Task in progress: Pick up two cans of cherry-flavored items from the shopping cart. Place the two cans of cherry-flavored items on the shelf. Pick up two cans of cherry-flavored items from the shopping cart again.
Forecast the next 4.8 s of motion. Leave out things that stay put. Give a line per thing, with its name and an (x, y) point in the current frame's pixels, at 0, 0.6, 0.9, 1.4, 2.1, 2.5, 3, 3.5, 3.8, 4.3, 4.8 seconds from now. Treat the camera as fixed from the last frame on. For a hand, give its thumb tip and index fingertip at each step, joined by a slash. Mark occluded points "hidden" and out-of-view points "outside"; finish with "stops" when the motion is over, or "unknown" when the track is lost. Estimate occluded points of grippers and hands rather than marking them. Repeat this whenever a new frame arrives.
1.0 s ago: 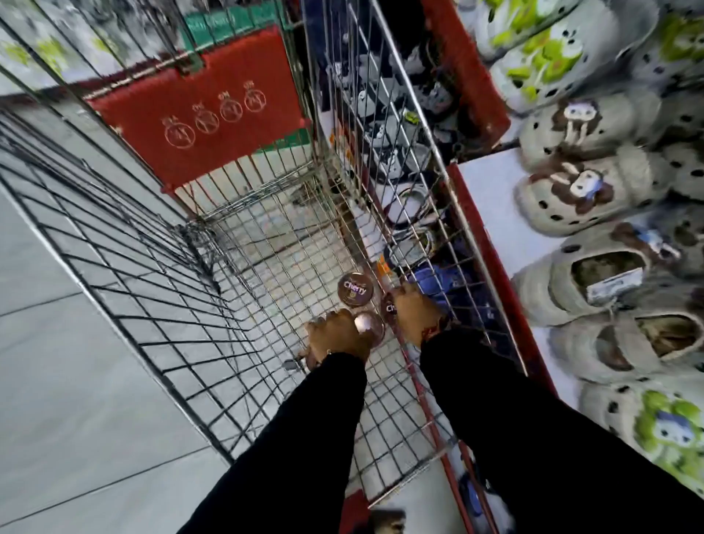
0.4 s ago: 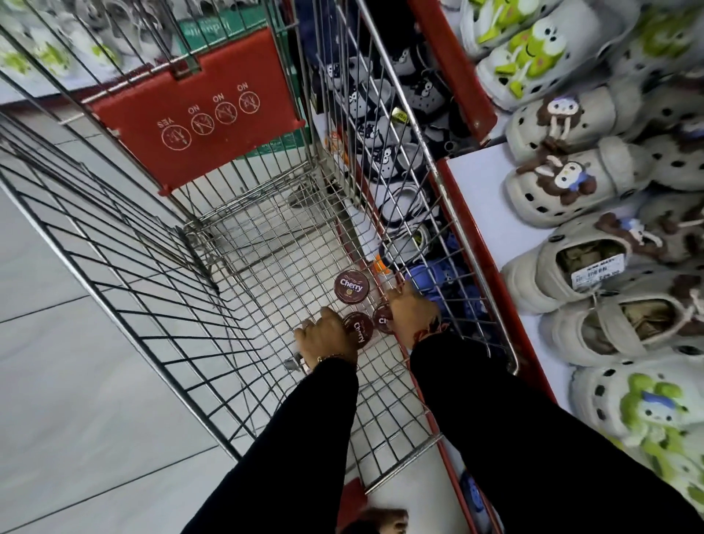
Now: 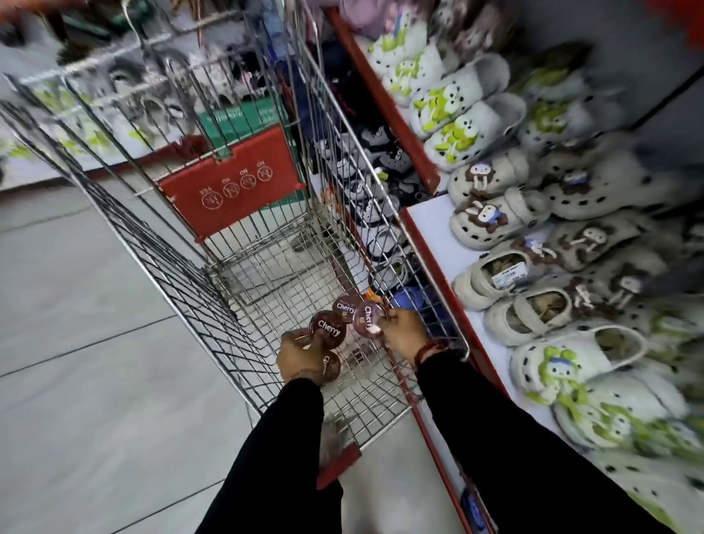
round maroon Cherry tin: (328, 328) (474, 320) outside hidden hidden hidden hidden hidden hidden hidden hidden
round maroon Cherry tin: (370, 319) (604, 330) outside hidden hidden hidden hidden hidden hidden hidden hidden
left hand: (323, 330)/(309, 334) (451, 335)/(421, 316) outside unknown
right hand: (376, 316)/(379, 318) (675, 384)/(622, 379) unknown

